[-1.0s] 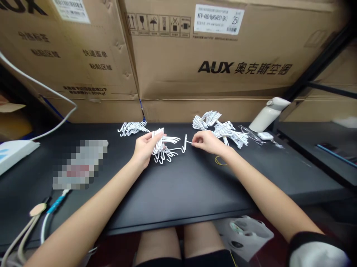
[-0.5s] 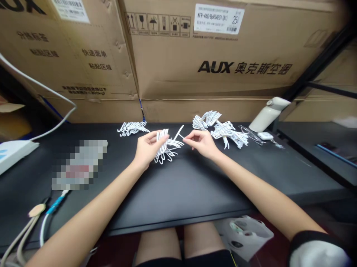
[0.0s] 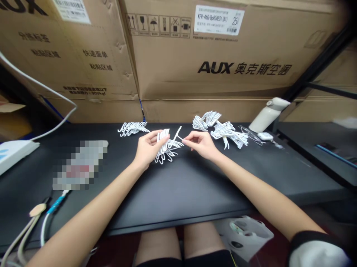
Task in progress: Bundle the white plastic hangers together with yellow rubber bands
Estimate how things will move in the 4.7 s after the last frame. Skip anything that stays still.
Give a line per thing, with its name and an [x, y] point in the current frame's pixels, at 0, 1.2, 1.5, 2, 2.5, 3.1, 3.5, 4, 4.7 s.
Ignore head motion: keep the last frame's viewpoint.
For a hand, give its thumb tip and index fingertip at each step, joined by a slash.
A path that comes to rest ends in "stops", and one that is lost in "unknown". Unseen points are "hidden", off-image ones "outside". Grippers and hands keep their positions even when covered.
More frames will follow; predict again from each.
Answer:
bunch of white plastic hangers: [165, 141] [168, 143] [168, 145] [169, 146] [162, 140] [158, 138] [158, 138] [164, 141] [167, 144]
white plastic hanger: hidden hidden hidden hidden hidden [169, 153] [176, 151] [185, 129] [175, 141]
left hand: [170, 138]/[166, 133] [174, 141]/[171, 134] [175, 142]/[172, 137] [176, 145]/[174, 136] [166, 134]/[166, 134] [159, 129]/[159, 130] [161, 131]/[161, 130] [169, 138]/[167, 133] [172, 141]/[169, 136]
right hand: [183, 142]/[185, 143] [181, 143]/[181, 143] [180, 146]/[178, 148] [177, 150]/[175, 151] [186, 140]/[178, 141] [178, 154]/[171, 149] [186, 149]/[180, 147] [190, 135]/[191, 130] [181, 147]/[182, 142]

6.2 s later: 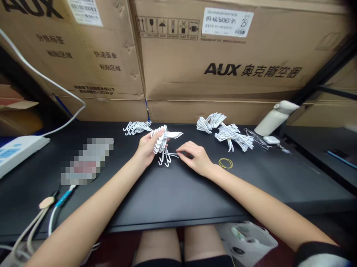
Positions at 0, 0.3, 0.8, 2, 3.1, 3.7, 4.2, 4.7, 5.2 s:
bunch of white plastic hangers: [162, 139] [162, 139] [163, 139] [167, 142] [170, 143] [171, 146] [170, 149] [159, 140] [160, 140]
white plastic hanger: [168, 156] [168, 156] [167, 155] [184, 132] [177, 141] hidden hidden hidden hidden
white plastic hanger: [162, 157] [162, 157] [162, 157] [162, 157] [162, 157] [162, 157] [162, 157] [162, 157] [172, 152]
left hand: [165, 131]/[165, 131] [165, 131]/[165, 131] [165, 131]/[165, 132] [174, 139]/[171, 133] [176, 141]/[173, 134] [178, 144]/[175, 136] [180, 143]/[179, 136] [165, 130]/[164, 128] [164, 129]/[163, 128]
right hand: [180, 154]/[176, 155] [178, 157]/[174, 159] [179, 156]/[176, 157] [189, 139]/[190, 141] [186, 145]/[184, 146] [181, 146]/[182, 147] [180, 150]/[179, 150] [186, 140]/[183, 143] [182, 154]/[179, 156]

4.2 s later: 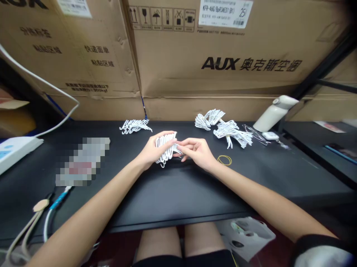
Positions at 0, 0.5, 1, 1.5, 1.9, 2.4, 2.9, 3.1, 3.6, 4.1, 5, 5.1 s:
bunch of white plastic hangers: [167, 147] [156, 138] [157, 139] [161, 141] [162, 142] [163, 144] [164, 144] stops
white plastic hanger: [161, 157] [161, 157] [170, 151] [182, 130] [178, 135] [176, 139] [175, 136] [174, 141] [172, 141] hidden hidden hidden
left hand: [177, 140]/[177, 134] [162, 128]/[161, 126] [161, 127]/[160, 126] [169, 133]/[167, 129] [171, 135]/[168, 130] [172, 136]/[170, 131] [173, 137]/[170, 133] stops
right hand: [178, 149]/[177, 148] [184, 138]/[181, 141] [180, 152]/[177, 154] [188, 136]/[186, 137] [188, 140]/[183, 141] [185, 145]/[181, 146] [186, 141]/[182, 142] [185, 144]/[181, 146] [183, 144]/[183, 143] [183, 147]/[183, 147] [185, 145]/[181, 146] [184, 145]/[181, 146]

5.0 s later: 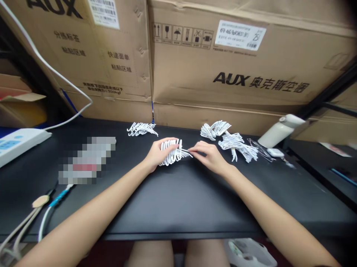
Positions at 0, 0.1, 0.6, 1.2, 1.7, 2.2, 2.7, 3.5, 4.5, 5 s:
bunch of white plastic hangers: [172, 152] [172, 152] [171, 152] [175, 156] [177, 158] stops
left hand: [180, 144]/[178, 140] [180, 145]/[178, 141] [180, 147]/[178, 142] [186, 157]/[184, 145] [187, 162]/[186, 150] [187, 160]/[188, 151] [187, 157]/[185, 152] [187, 153]/[186, 150] [188, 163]/[184, 162] [188, 164]/[182, 165]
right hand: [192, 153]/[187, 154] [191, 153]/[187, 154] [190, 157]/[184, 159] [182, 163]/[180, 159] [184, 161]/[183, 164] [183, 163]/[183, 164] [179, 167]/[181, 166] [181, 164]/[183, 163] [183, 163]/[186, 162] [187, 167]/[191, 170]

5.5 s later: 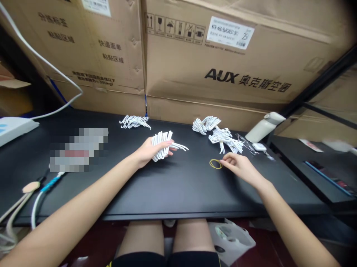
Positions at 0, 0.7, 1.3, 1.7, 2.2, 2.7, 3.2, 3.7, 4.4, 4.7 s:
bunch of white plastic hangers: [164, 145] [161, 144] [160, 144] [160, 144] [162, 144] [165, 147] [168, 152] [156, 141] [158, 144] [158, 143]
yellow rubber band: [216, 164] [221, 158] [209, 153] [206, 155] [211, 149] [172, 139] [175, 143] [168, 143] [169, 145] [167, 142]
yellow rubber band: [215, 164] [220, 159] [206, 155] [200, 153] [200, 152] [198, 149] [195, 146] [191, 143] stops
left hand: [174, 142]/[174, 143] [169, 138]/[170, 140] [168, 137]/[170, 139] [168, 138]/[170, 140] [169, 139]/[172, 139] [174, 144]/[176, 146] [175, 152]/[178, 153] [164, 136]/[167, 138] [165, 138]/[170, 142] [166, 139]/[169, 140]
right hand: [221, 162]/[223, 164] [225, 153]/[226, 155] [214, 149]/[214, 147] [209, 152]/[209, 149] [206, 151]/[210, 149] [172, 150]/[171, 146] [175, 154]/[181, 149] [171, 152]/[178, 165] [179, 149]/[173, 151] [173, 155]/[168, 153]

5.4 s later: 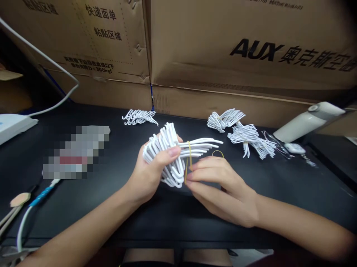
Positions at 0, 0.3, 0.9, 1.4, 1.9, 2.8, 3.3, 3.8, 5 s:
bunch of white plastic hangers: [170, 154] [171, 155] [174, 160] [172, 156] [165, 151] [163, 150] [167, 154] [167, 157] [184, 178]
yellow rubber band: [189, 159] [189, 158] [199, 164] [192, 167] [181, 151] [188, 156] [185, 161] [186, 167] [207, 182]
left hand: [180, 146]/[181, 145] [183, 148]/[183, 146] [188, 160]/[186, 151] [187, 154]/[184, 147] [174, 143]/[179, 140] [176, 143]/[178, 141] [177, 146]/[182, 145] [178, 151]/[184, 148] [200, 182]/[203, 174]
right hand: [196, 186]/[183, 192] [191, 189]/[184, 196] [203, 159]/[196, 152] [197, 189]/[190, 193] [192, 182]/[185, 167] [196, 175]/[188, 177] [191, 188]/[186, 195] [201, 205]/[183, 205] [216, 176]/[212, 176]

